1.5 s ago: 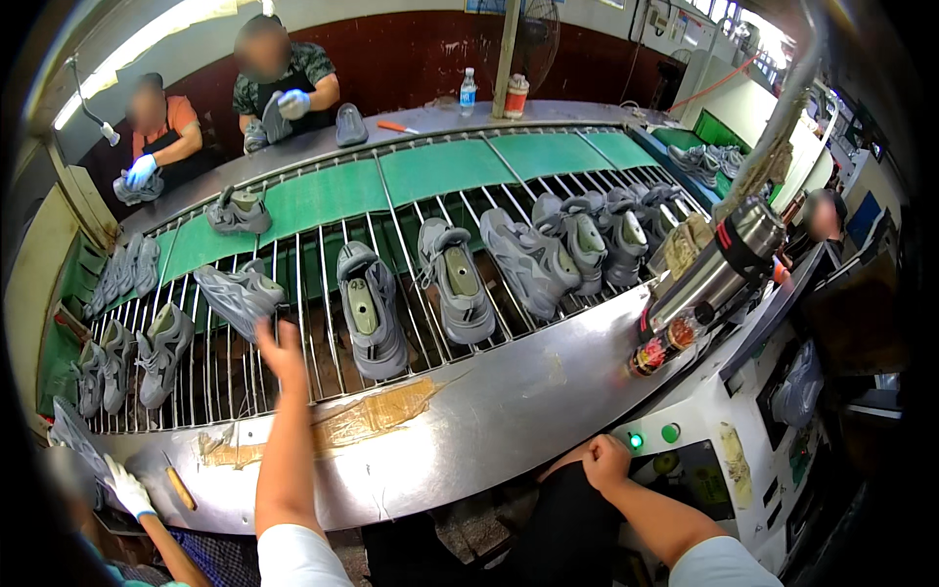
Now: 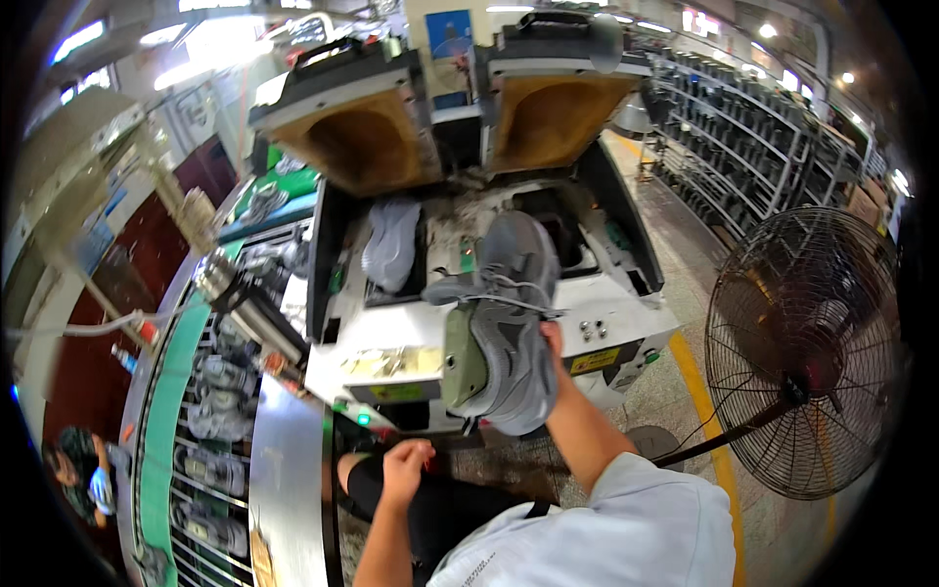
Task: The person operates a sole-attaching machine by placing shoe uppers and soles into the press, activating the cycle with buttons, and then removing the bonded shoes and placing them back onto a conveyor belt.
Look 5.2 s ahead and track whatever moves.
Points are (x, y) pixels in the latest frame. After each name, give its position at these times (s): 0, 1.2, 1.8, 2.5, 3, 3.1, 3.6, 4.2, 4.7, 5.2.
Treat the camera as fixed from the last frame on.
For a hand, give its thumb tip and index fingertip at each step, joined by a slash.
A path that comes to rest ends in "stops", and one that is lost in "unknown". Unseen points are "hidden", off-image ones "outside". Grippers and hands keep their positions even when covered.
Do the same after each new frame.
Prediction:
grey sneaker: (502, 323) (561, 219) (568, 219) (568, 219) (568, 219) (568, 219) hidden hidden hidden hidden
grey sneaker: (390, 242) (390, 242) (390, 242) (390, 242) (390, 242) (390, 242) (408, 241) (411, 232) (257, 472) outside
left hand: (424, 446)/(430, 449) (422, 459)/(425, 457) (416, 460)/(418, 459) (517, 426)/(517, 424) (411, 444)/(416, 444) (348, 478)/(354, 478) (325, 578)/(328, 581) (322, 566)/(319, 564) (287, 531)/(279, 508) outside
right hand: (542, 328)/(508, 314) (556, 216)/(573, 195) (525, 255)/(526, 254) (656, 364)/(654, 377) (517, 435)/(521, 435) (460, 440)/(465, 440) (389, 229)/(418, 205) (416, 255)/(453, 223) (289, 469)/(275, 460) (287, 445)/(270, 427)

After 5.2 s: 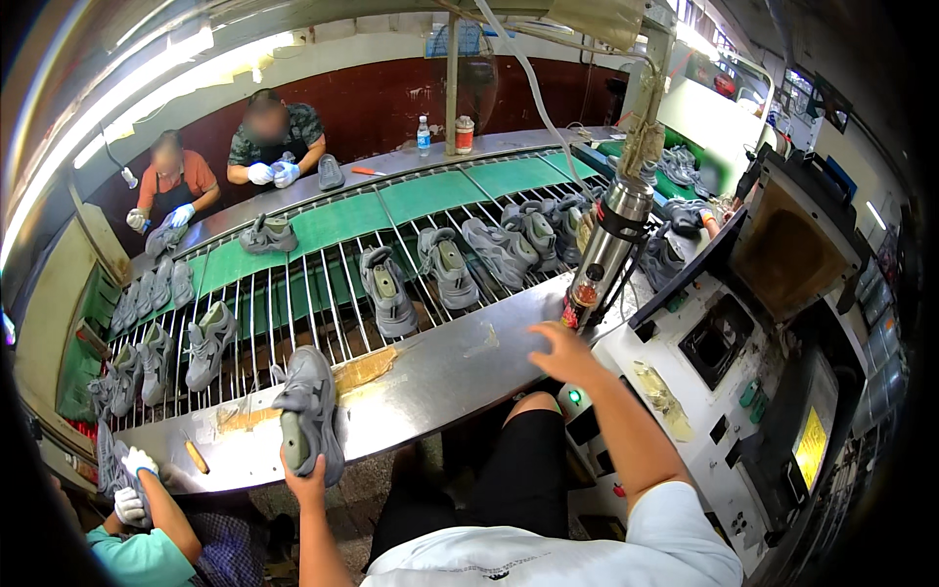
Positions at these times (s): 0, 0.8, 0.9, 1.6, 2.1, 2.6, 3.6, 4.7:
grey sneaker: (310, 414) (333, 309) (334, 307) (362, 305) stops
grey sneaker: hidden hidden hidden hidden hidden hidden (224, 355) (255, 337)
left hand: (318, 455)/(288, 442) (330, 334)/(301, 328) (327, 334)/(299, 329) (338, 373)/(325, 368) (341, 375)/(329, 372) (345, 379)/(333, 373) (345, 380)/(330, 374) (247, 352)/(219, 328)
right hand: (535, 358)/(535, 330) (596, 375)/(590, 357) (595, 372)/(588, 357) (584, 363)/(581, 356) (557, 405)/(550, 400) (567, 394)/(562, 382) (568, 408)/(562, 396) (542, 440)/(549, 422)

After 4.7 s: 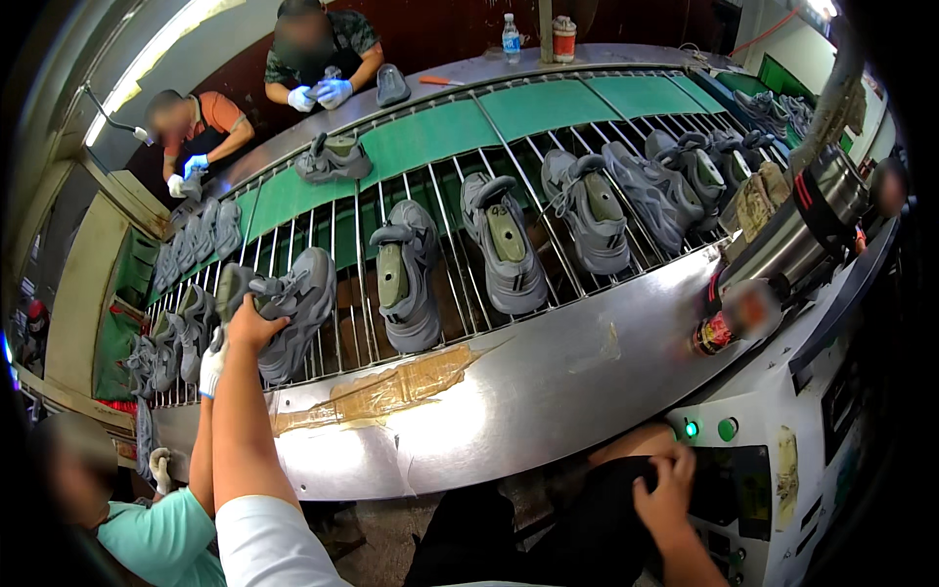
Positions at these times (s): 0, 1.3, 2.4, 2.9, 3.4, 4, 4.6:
grey sneaker: (286, 311) outside (882, 400) (882, 393) hidden hidden hidden
left hand: (281, 326)/(246, 297) (502, 555)/(483, 493) (505, 452)/(500, 447) (506, 452)/(499, 448) (632, 446)/(630, 417) (538, 428)/(544, 428) (501, 464)/(505, 461)
right hand: (641, 482)/(657, 461) outside/(618, 505) unknown

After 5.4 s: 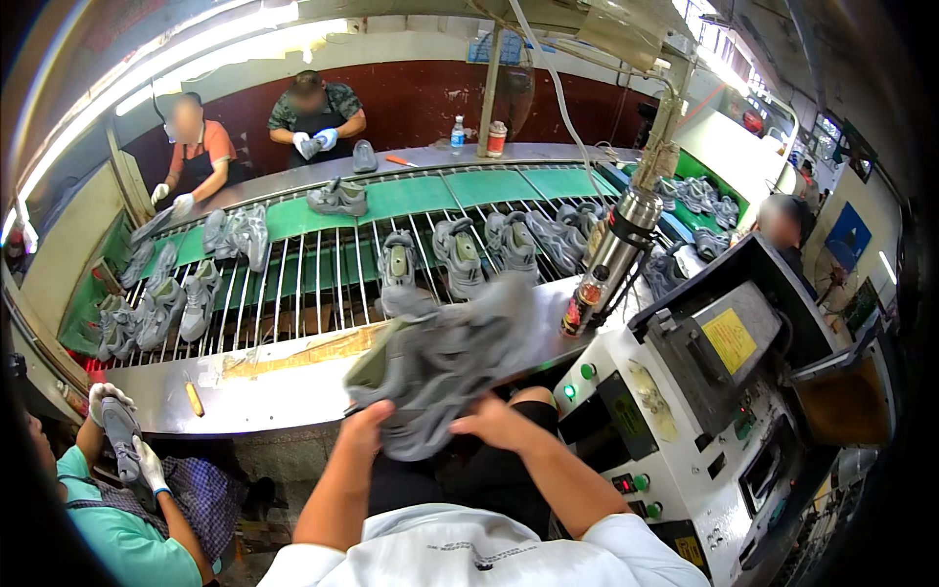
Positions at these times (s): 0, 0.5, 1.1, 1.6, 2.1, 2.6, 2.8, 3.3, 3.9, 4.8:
grey sneaker: (437, 367) (331, 379) (328, 269) (384, 274) stops
grey sneaker: (255, 236) (255, 236) (255, 236) (255, 236) (259, 237) (281, 319) (376, 374) (537, 495) (788, 475) (781, 457)
left hand: (396, 406)/(401, 378) (334, 414)/(303, 399) (341, 295)/(311, 293) (273, 280)/(247, 271) (258, 265)/(240, 265) (248, 357)/(251, 358) (313, 434)/(319, 419) (482, 466)/(480, 465) (495, 384)/(500, 399) (540, 452)/(532, 458)
right hand: (459, 427)/(458, 395) (505, 425)/(503, 417) (524, 429)/(525, 429) (516, 420)/(515, 418) (514, 422)/(514, 423) (455, 394)/(447, 383) (428, 402)/(397, 364) (548, 534)/(554, 471) (790, 486)/(820, 477) (777, 462)/(785, 468)

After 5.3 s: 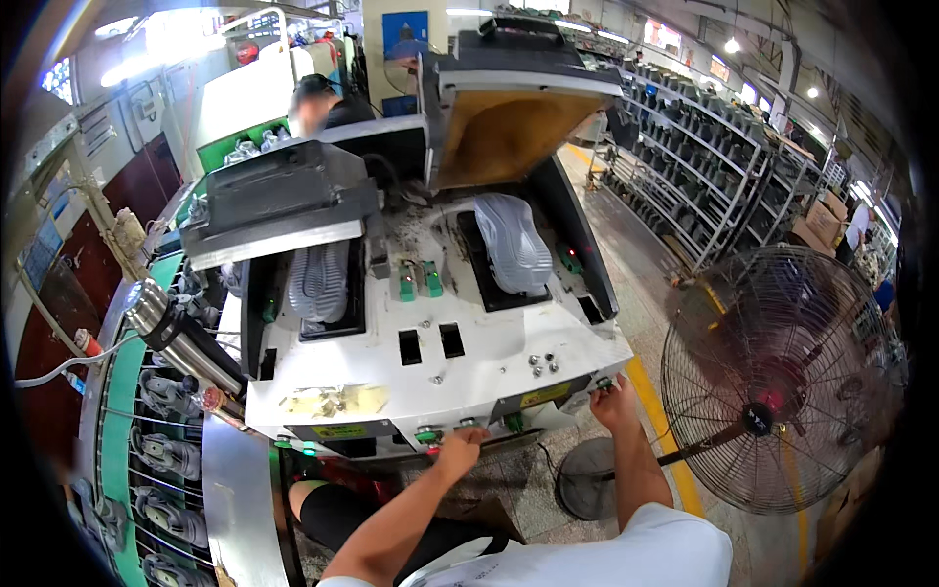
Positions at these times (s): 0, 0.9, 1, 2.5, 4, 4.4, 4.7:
grey sneaker: (318, 280) (336, 264) (336, 264) outside outside stops
grey sneaker: hidden hidden hidden hidden (119, 530) (136, 531) (139, 533)
left hand: (478, 435)/(482, 436) outside outside outside (150, 532)/(136, 537) (120, 504)/(144, 531) (124, 512)/(156, 541)
right hand: (618, 377)/(609, 383) (313, 264)/(340, 228) (316, 264)/(344, 228) outside (305, 511)/(306, 508) (314, 493)/(316, 492) (313, 488)/(312, 488)

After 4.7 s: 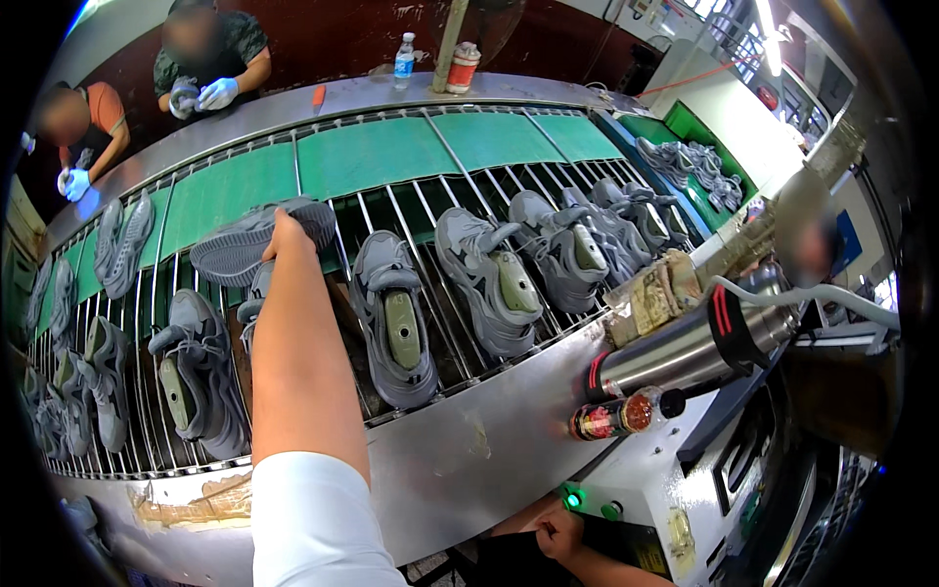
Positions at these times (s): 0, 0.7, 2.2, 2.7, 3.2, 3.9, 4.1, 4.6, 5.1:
grey sneaker: hidden hidden (773, 550) (773, 550) (773, 550) (776, 548) (767, 544) (780, 553) (752, 581)
grey sneaker: (263, 242) (274, 232) (724, 565) (771, 445) (764, 448) (758, 438) (758, 438) hidden hidden
left hand: (281, 206)/(268, 264) (277, 207)/(265, 252) (398, 528)/(398, 519) (357, 515)/(352, 506) (352, 503)/(349, 489) (603, 515)/(608, 502) (518, 533)/(516, 531) (323, 565)/(316, 560) outside
right hand: (540, 526)/(540, 525) (545, 525)/(544, 526) (733, 578)/(736, 544) (788, 423)/(798, 423) (761, 436)/(776, 442) (760, 563)/(775, 558) (766, 548)/(778, 544) (774, 557)/(785, 566) outside

